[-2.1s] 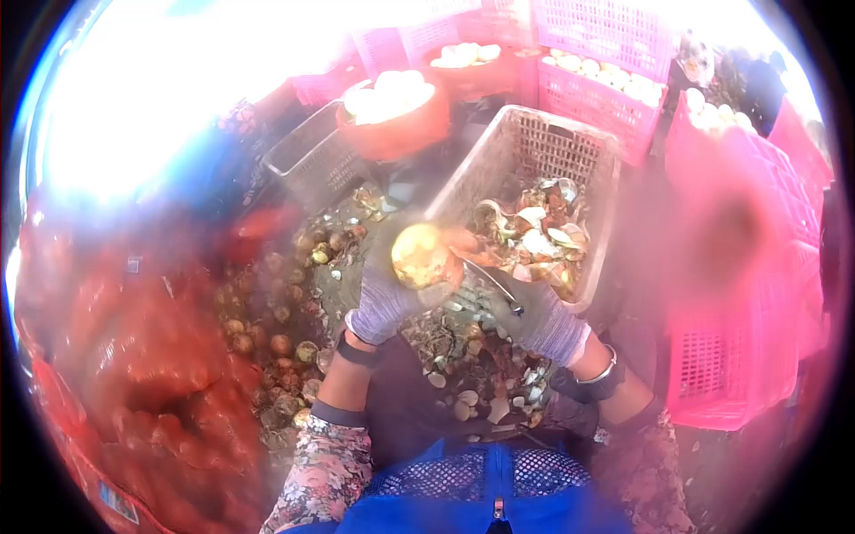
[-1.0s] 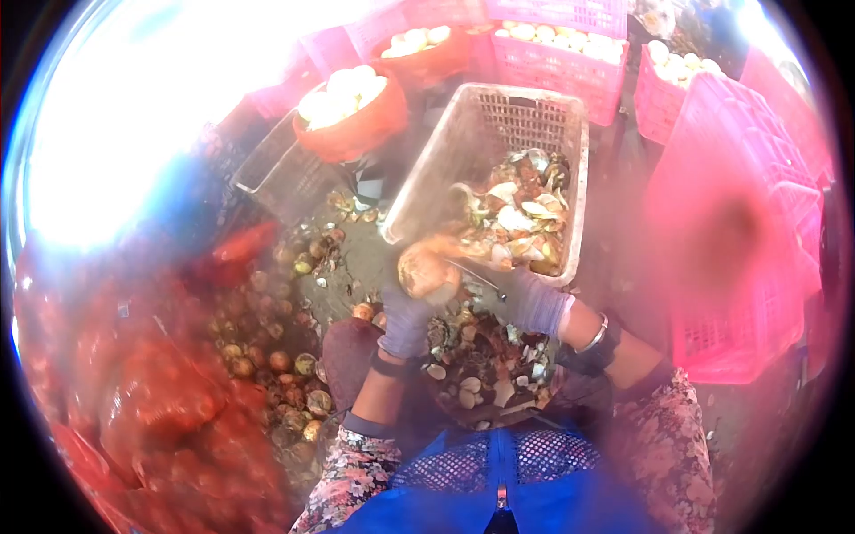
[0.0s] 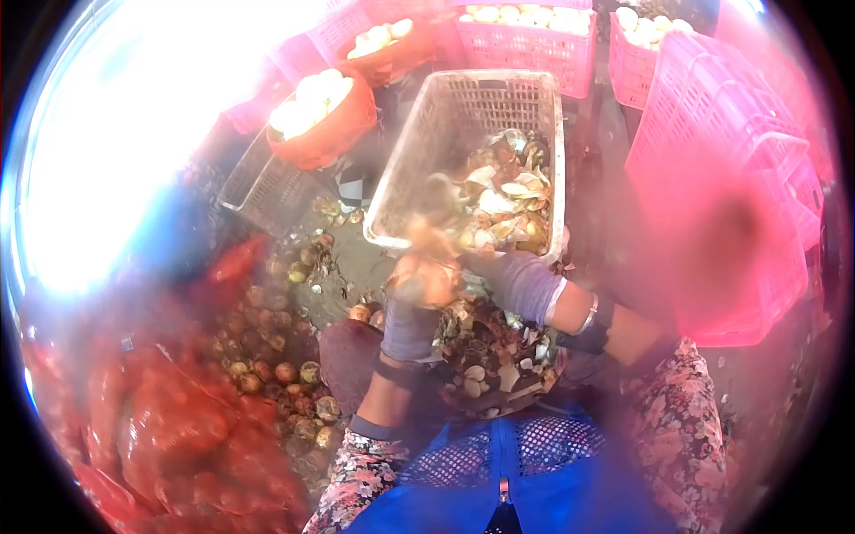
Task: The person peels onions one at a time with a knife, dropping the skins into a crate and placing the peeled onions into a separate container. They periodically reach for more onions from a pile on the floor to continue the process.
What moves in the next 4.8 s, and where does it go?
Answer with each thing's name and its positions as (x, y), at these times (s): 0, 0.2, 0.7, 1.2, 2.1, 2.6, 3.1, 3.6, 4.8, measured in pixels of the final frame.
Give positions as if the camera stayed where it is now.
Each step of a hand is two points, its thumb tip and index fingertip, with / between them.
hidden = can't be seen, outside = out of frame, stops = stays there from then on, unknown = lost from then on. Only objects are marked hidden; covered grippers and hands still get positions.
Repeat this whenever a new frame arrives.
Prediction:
small curved knife: (461, 260) hidden hidden hidden (436, 255) (472, 263) (469, 274) hidden hidden
yellowish onion: (426, 279) (426, 283) (420, 294) (442, 282) (406, 270) (418, 268) (421, 274) (431, 287) (441, 273)
left hand: (411, 278)/(433, 253) (386, 273)/(421, 251) (384, 300)/(422, 254) (403, 290)/(440, 247) (366, 272)/(418, 240) (437, 278)/(417, 241) (452, 281)/(405, 244) (378, 284)/(441, 259) (469, 280)/(438, 253)
right hand: (492, 281)/(456, 250) (490, 273)/(452, 241) (481, 304)/(447, 267) (486, 255)/(486, 213) (445, 262)/(438, 282) (467, 281)/(453, 238) (478, 281)/(451, 239) (457, 269)/(427, 233) (487, 260)/(476, 222)

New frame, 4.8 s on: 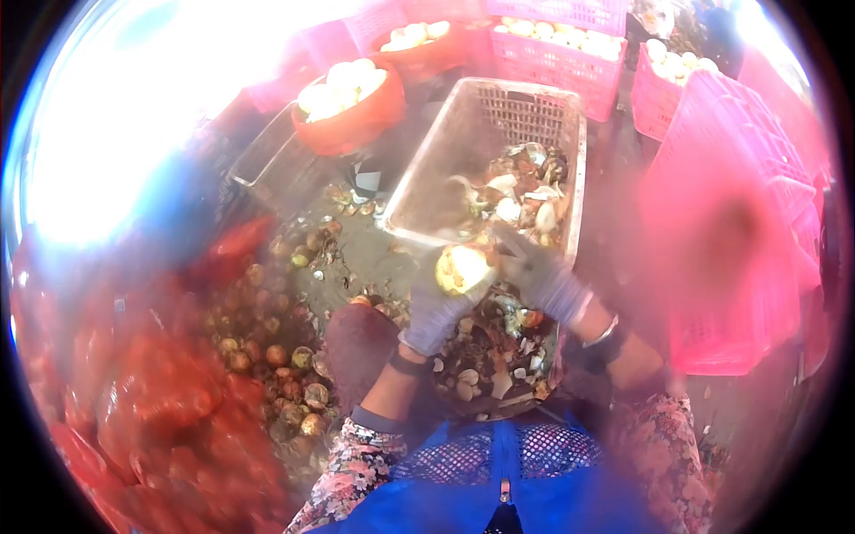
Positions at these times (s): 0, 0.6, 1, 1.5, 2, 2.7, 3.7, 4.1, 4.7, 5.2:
small curved knife: hidden (494, 269) (513, 250) hidden hidden hidden (492, 270) (490, 271) (492, 284) (498, 275)
yellowish onion: (462, 270) (467, 268) (458, 267) (467, 259) (475, 264) (418, 249) (452, 252) (453, 254) (459, 262) (474, 266)
left hand: (490, 280)/(461, 250) (485, 281)/(455, 243) (472, 280)/(446, 241) (491, 271)/(457, 238) (492, 276)/(465, 247) (418, 254)/(421, 234) (453, 265)/(455, 243) (442, 256)/(475, 257) (439, 258)/(461, 248) (486, 283)/(458, 242)
right hand: (508, 262)/(502, 225) (500, 274)/(483, 232) (499, 259)/(488, 245) (498, 247)/(503, 217) (498, 259)/(506, 220) (530, 215)/(539, 177) (502, 272)/(482, 238) (478, 290)/(468, 276) (481, 286)/(476, 225) (488, 284)/(479, 233)

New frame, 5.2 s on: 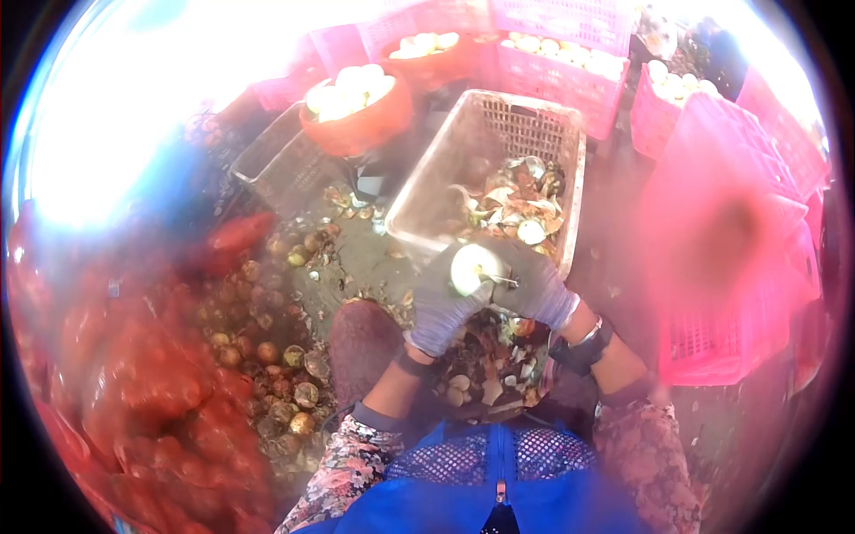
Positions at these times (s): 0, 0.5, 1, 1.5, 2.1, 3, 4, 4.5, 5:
small curved knife: (498, 279) (506, 250) (516, 204) (519, 187) (476, 246) (513, 251) hidden hidden (440, 242)
yellowish onion: (474, 270) (481, 266) (488, 225) (490, 226) (454, 240) hidden hidden hidden hidden
orange-brown onion: hidden hidden hidden hidden hidden hidden (343, 307) (365, 312) (331, 283)
left hand: (485, 286)/(461, 246) (477, 286)/(469, 251) (466, 256)/(471, 238) (464, 257)/(463, 228) (437, 255)/(454, 240) (351, 149)/(362, 141) (341, 344)/(338, 343) (360, 309)/(353, 304) (326, 284)/(335, 272)
right hand: (488, 287)/(482, 238) (491, 270)/(485, 233) (507, 233)/(497, 208) (510, 222)/(504, 217) (475, 256)/(475, 222) (511, 255)/(506, 239) (438, 305)/(422, 292) (454, 295)/(437, 280) (440, 269)/(432, 248)

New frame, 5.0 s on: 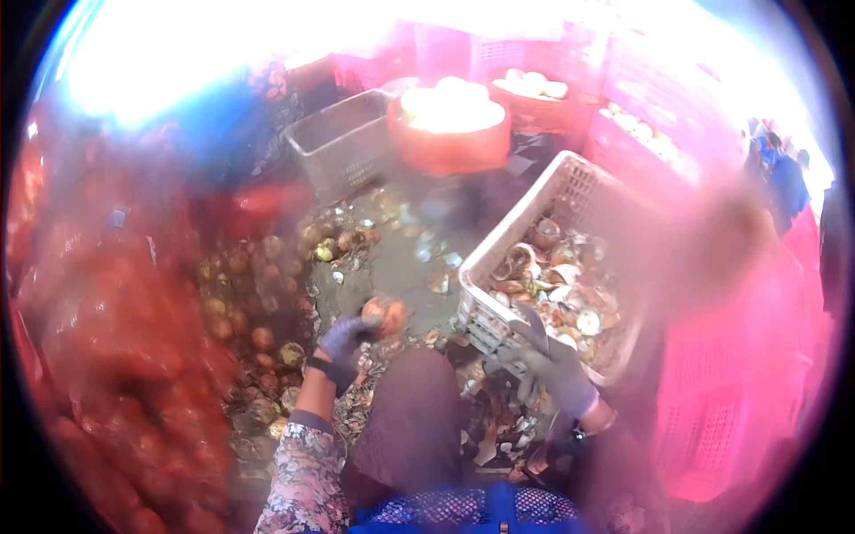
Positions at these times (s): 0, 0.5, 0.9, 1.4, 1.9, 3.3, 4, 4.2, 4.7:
small curved knife: (532, 324) (614, 322) (581, 360) (564, 359) (563, 368) (604, 369) (675, 335) (653, 343) (587, 360)
orange-brown onion: (383, 316) (579, 348) (542, 336) (539, 344) (548, 358) (560, 391) (509, 329) (532, 338) (554, 348)
left hand: (380, 319)/(388, 304) (591, 383)/(588, 321) (563, 369)/(546, 311) (554, 366)/(546, 315) (564, 377)/(555, 333) (562, 402)/(576, 355) (544, 363)/(528, 333) (550, 355)/(555, 330) (577, 375)/(554, 317)
right hand: (527, 354)/(517, 325) (615, 343)/(578, 355) (573, 376)/(577, 336) (567, 372)/(565, 340) (567, 385)/(560, 349) (584, 382)/(580, 360) (649, 328)/(617, 327) (607, 351)/(569, 351) (577, 375)/(586, 332)

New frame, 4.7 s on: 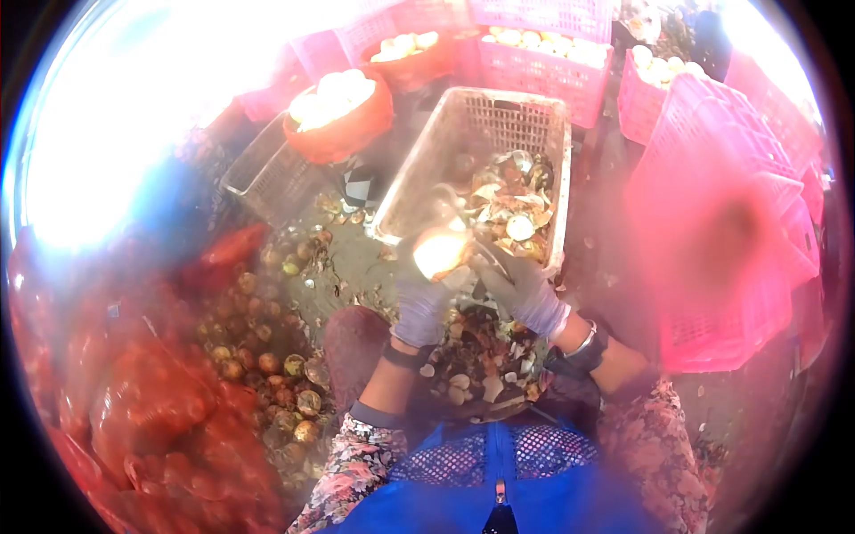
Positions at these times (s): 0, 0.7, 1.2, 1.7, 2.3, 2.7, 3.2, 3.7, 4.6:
small curved knife: (489, 256) hidden hidden hidden hidden (552, 198) (540, 210) (549, 201) hidden
orange-brown onion: (442, 255) (448, 272) (451, 277) (450, 287) (478, 290) (476, 268) (441, 253) (474, 257) (451, 256)
left hand: (471, 272)/(433, 229) (476, 280)/(443, 243) (465, 279)/(459, 252) (430, 293)/(465, 262) (480, 302)/(484, 270) (495, 287)/(476, 254) (445, 266)/(447, 236) (490, 269)/(462, 235) (465, 269)/(438, 239)
right hand: (483, 274)/(476, 231) (489, 283)/(473, 237) (469, 283)/(462, 247) (491, 284)/(466, 258) (496, 286)/(489, 258) (523, 216)/(514, 234) (549, 194)/(536, 205) (507, 238)/(506, 227) (501, 239)/(497, 224)

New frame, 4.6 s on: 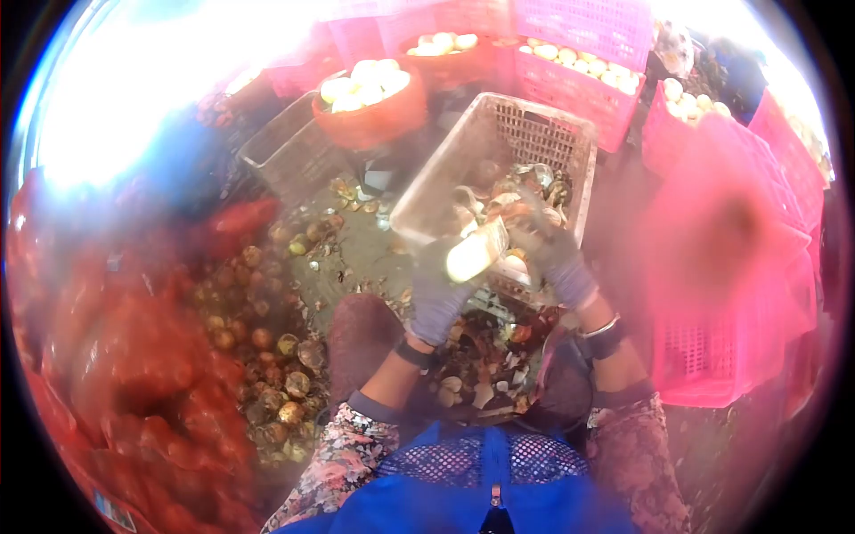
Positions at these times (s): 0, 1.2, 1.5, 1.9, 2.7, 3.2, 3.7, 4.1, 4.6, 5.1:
small curved knife: hidden (553, 261) (554, 284) (562, 256) hidden hidden hidden hidden (388, 240) (517, 230)
orange-brown onion: (470, 258) (403, 229) (371, 160) (433, 63) hidden hidden hidden hidden hidden hidden
large brown onion: (311, 354) (311, 354) hidden hidden hidden (284, 382) (293, 351) (328, 340) (341, 251) (479, 260)
left hand: (482, 272)/(460, 238) (402, 228)/(406, 212) (370, 155)/(373, 148) (440, 63)/(437, 57) (302, 316)/(304, 314) (309, 375)/(305, 373) (311, 348)/(297, 348) (343, 339)/(330, 336) (330, 230)/(353, 223) (493, 283)/(476, 229)
right hand: (521, 248)/(519, 232) (546, 266)/(541, 257) (547, 286)/(542, 276) (554, 261)/(546, 241) (497, 288)/(480, 265) (464, 319)/(454, 307) (441, 304)/(424, 291) (430, 301)/(412, 286) (400, 257)/(399, 243) (506, 247)/(494, 266)

